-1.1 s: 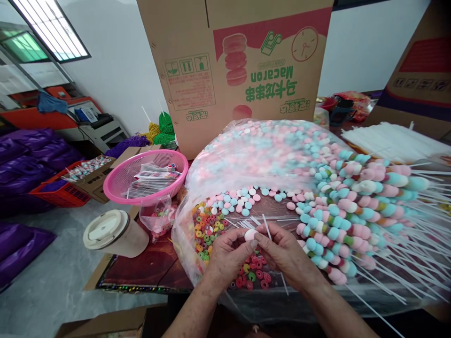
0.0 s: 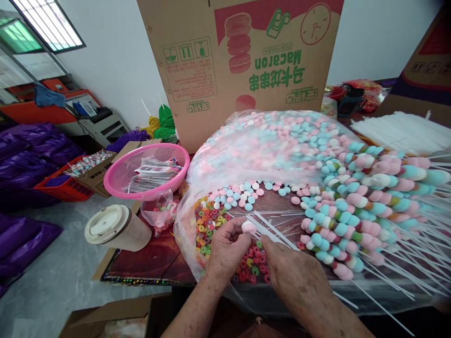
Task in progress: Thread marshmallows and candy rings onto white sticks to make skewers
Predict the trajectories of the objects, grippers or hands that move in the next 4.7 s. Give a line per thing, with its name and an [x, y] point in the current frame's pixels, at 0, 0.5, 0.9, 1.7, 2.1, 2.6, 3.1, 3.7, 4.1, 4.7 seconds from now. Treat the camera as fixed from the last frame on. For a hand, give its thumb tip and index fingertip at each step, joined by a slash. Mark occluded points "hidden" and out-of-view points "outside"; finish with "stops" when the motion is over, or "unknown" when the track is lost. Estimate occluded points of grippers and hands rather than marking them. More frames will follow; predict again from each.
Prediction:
white skewer stick: [265, 240] [267, 244] [267, 242] [268, 243] [263, 248] [268, 244] [263, 246] [259, 245] [260, 210] [261, 215]
pink and white marshmallow: [249, 227] [254, 229] [253, 236] [258, 238] [254, 242] [262, 241] [257, 243] [253, 242] [257, 205] [259, 209]
red candy ring: hidden hidden hidden hidden [236, 228] [257, 238] [251, 239] [248, 238] [254, 201] [257, 204]
left hand: [252, 234]/[250, 221] [253, 236]/[256, 226] [253, 243]/[256, 230] [237, 222]/[234, 223] [237, 228]/[236, 228] [227, 224]/[229, 223] [243, 228]/[238, 229] [242, 223]/[244, 225] [242, 205]/[245, 203] [250, 212]/[249, 211]
right hand: [275, 255]/[262, 244] [271, 248]/[262, 244] [280, 256]/[272, 260] [275, 253]/[269, 259] [274, 260]/[267, 262] [271, 252]/[267, 258] [270, 254]/[264, 260] [264, 254]/[258, 260] [256, 214]/[254, 218] [258, 216]/[252, 220]

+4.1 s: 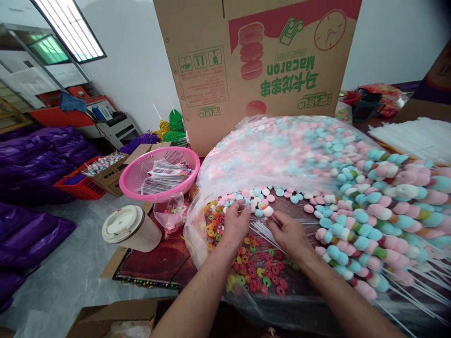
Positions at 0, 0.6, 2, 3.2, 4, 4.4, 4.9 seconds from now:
white skewer stick: [272, 216] [274, 222] [284, 253] [274, 257] [273, 260] [271, 259] [299, 250]
pink and white marshmallow: [268, 211] [271, 216] [281, 252] [272, 254] [276, 263] [272, 260] [303, 254]
blue and pink marshmallow: hidden [255, 219] [255, 231] [267, 240] [261, 251] [259, 249] [288, 239]
red candy ring: [266, 207] [269, 210] [275, 248] hidden [269, 257] [266, 256] [296, 247]
left hand: [254, 210]/[256, 208] [262, 219]/[261, 217] [255, 237]/[258, 230] [263, 233]/[270, 239] [244, 242]/[245, 240] [248, 248]/[255, 240] [246, 249]/[246, 252]
right hand: [268, 221]/[265, 225] [271, 223]/[264, 227] [298, 266]/[290, 270] [272, 264]/[262, 264] [288, 271]/[284, 281] [289, 276]/[284, 281] [309, 265]/[310, 283]

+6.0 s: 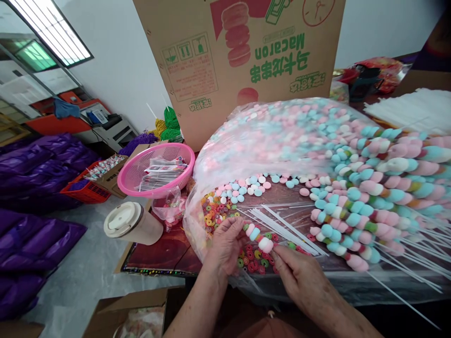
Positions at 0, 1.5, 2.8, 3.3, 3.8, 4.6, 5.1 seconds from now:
white skewer stick: [264, 243] [260, 200] [270, 236] [262, 238] [261, 243] [262, 243] [330, 214]
pink and white marshmallow: [266, 245] [260, 201] [275, 239] [265, 242] [261, 246] [264, 246] [337, 220]
blue and pink marshmallow: [253, 233] [253, 189] [262, 229] [254, 231] [258, 236] [256, 237] [322, 208]
blue marshmallow: hidden [256, 212] [246, 217] [244, 217] [248, 218] [252, 228] [304, 197]
red candy ring: [260, 239] [258, 196] [270, 235] [260, 237] hidden hidden hidden
left hand: [243, 220]/[243, 220] [255, 209]/[260, 208] [248, 222]/[249, 212] [243, 206]/[245, 209] [258, 208]/[258, 216] [254, 212]/[258, 225] [258, 204]/[264, 204]
right hand: [275, 254]/[277, 271] [259, 210]/[262, 217] [284, 250]/[275, 250] [275, 248]/[272, 261] [271, 250]/[265, 260] [272, 251]/[268, 260] [351, 233]/[331, 224]

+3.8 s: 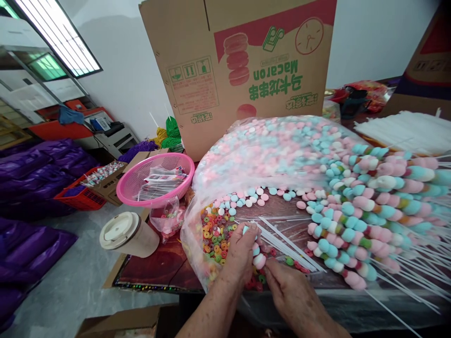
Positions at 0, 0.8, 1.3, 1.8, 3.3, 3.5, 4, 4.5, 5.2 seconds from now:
white skewer stick: [259, 258] [260, 258] [326, 229] hidden hidden hidden hidden hidden hidden
white skewer stick: hidden hidden hidden hidden [255, 222] [254, 222] [263, 240] [264, 243] [274, 250]
pink and white marshmallow: [259, 261] [262, 260] [333, 236] hidden hidden hidden hidden hidden hidden
blue and pink marshmallow: [256, 250] [254, 252] [318, 223] hidden hidden hidden hidden hidden hidden
blue marshmallow: [246, 231] [250, 242] [301, 211] hidden hidden hidden hidden hidden hidden
blue and pink marshmallow: hidden hidden hidden hidden [243, 223] [246, 225] [245, 229] [251, 234] [266, 246]
left hand: [255, 222]/[256, 229] [252, 226]/[255, 239] [256, 218]/[262, 217] [256, 233]/[257, 231] [243, 221]/[242, 220] [248, 227]/[247, 219] [251, 232]/[247, 225] [253, 238]/[253, 228] [261, 252]/[262, 233]
right hand: [269, 266]/[263, 276] [270, 266]/[266, 276] [347, 250]/[327, 239] [299, 245]/[293, 249] [249, 225]/[242, 225] [251, 227]/[246, 227] [281, 257]/[263, 240] [279, 257]/[264, 244] [281, 254]/[274, 256]

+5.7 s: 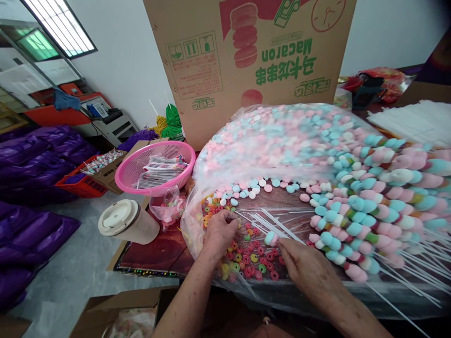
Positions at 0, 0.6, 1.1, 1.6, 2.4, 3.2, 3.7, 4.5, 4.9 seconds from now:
white skewer stick: [276, 241] [268, 247] [280, 240] [269, 241] [275, 250] [288, 240] [272, 244] [264, 243] [268, 238]
blue and pink marshmallow: [271, 238] [265, 244] [276, 237] [266, 239] [273, 248] [286, 238] [271, 243] [263, 241] [269, 239]
green candy ring: hidden [259, 241] [270, 233] [260, 234] [267, 242] [280, 231] [264, 236] [257, 235] [262, 232]
left hand: [236, 223]/[239, 223] [250, 238]/[253, 235] [241, 215]/[242, 217] [258, 236]/[263, 233] [243, 248]/[245, 242] [239, 202]/[242, 203] [254, 233]/[250, 218] [248, 233]/[257, 221] [239, 208]/[238, 206]
right hand: [282, 246]/[277, 253] [279, 253]/[271, 255] [285, 246]/[276, 249] [285, 253]/[275, 253] [285, 256]/[279, 262] [295, 249]/[284, 249] [284, 254]/[272, 252] [278, 252]/[269, 254] [285, 252]/[273, 254]

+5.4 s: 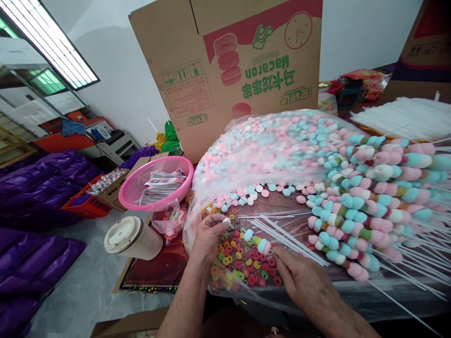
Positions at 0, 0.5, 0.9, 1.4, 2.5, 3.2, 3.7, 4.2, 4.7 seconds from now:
blue and pink marshmallow: [264, 247] [263, 249] [265, 249] [264, 248] [261, 250] [274, 250] [272, 244] stops
blue and white marshmallow: [249, 235] [247, 236] [249, 236] [250, 236] [254, 241] [261, 240] [261, 234] stops
white marshmallow: [226, 222] [240, 229] [237, 227] [247, 233] hidden hidden hidden hidden hidden
left hand: [231, 221]/[225, 219] [243, 230]/[240, 224] [241, 229]/[237, 223] [244, 240]/[248, 232] [249, 228]/[254, 235] [235, 217]/[236, 221] [237, 220]/[241, 219] [233, 223]/[237, 222] [238, 224]/[241, 222]
right hand: [280, 257]/[271, 260] [280, 260]/[270, 260] [281, 260]/[271, 262] [279, 260]/[272, 264] [279, 267]/[267, 268] [281, 255]/[277, 266] [281, 252]/[272, 257] [279, 250]/[271, 254] [281, 252]/[273, 257]

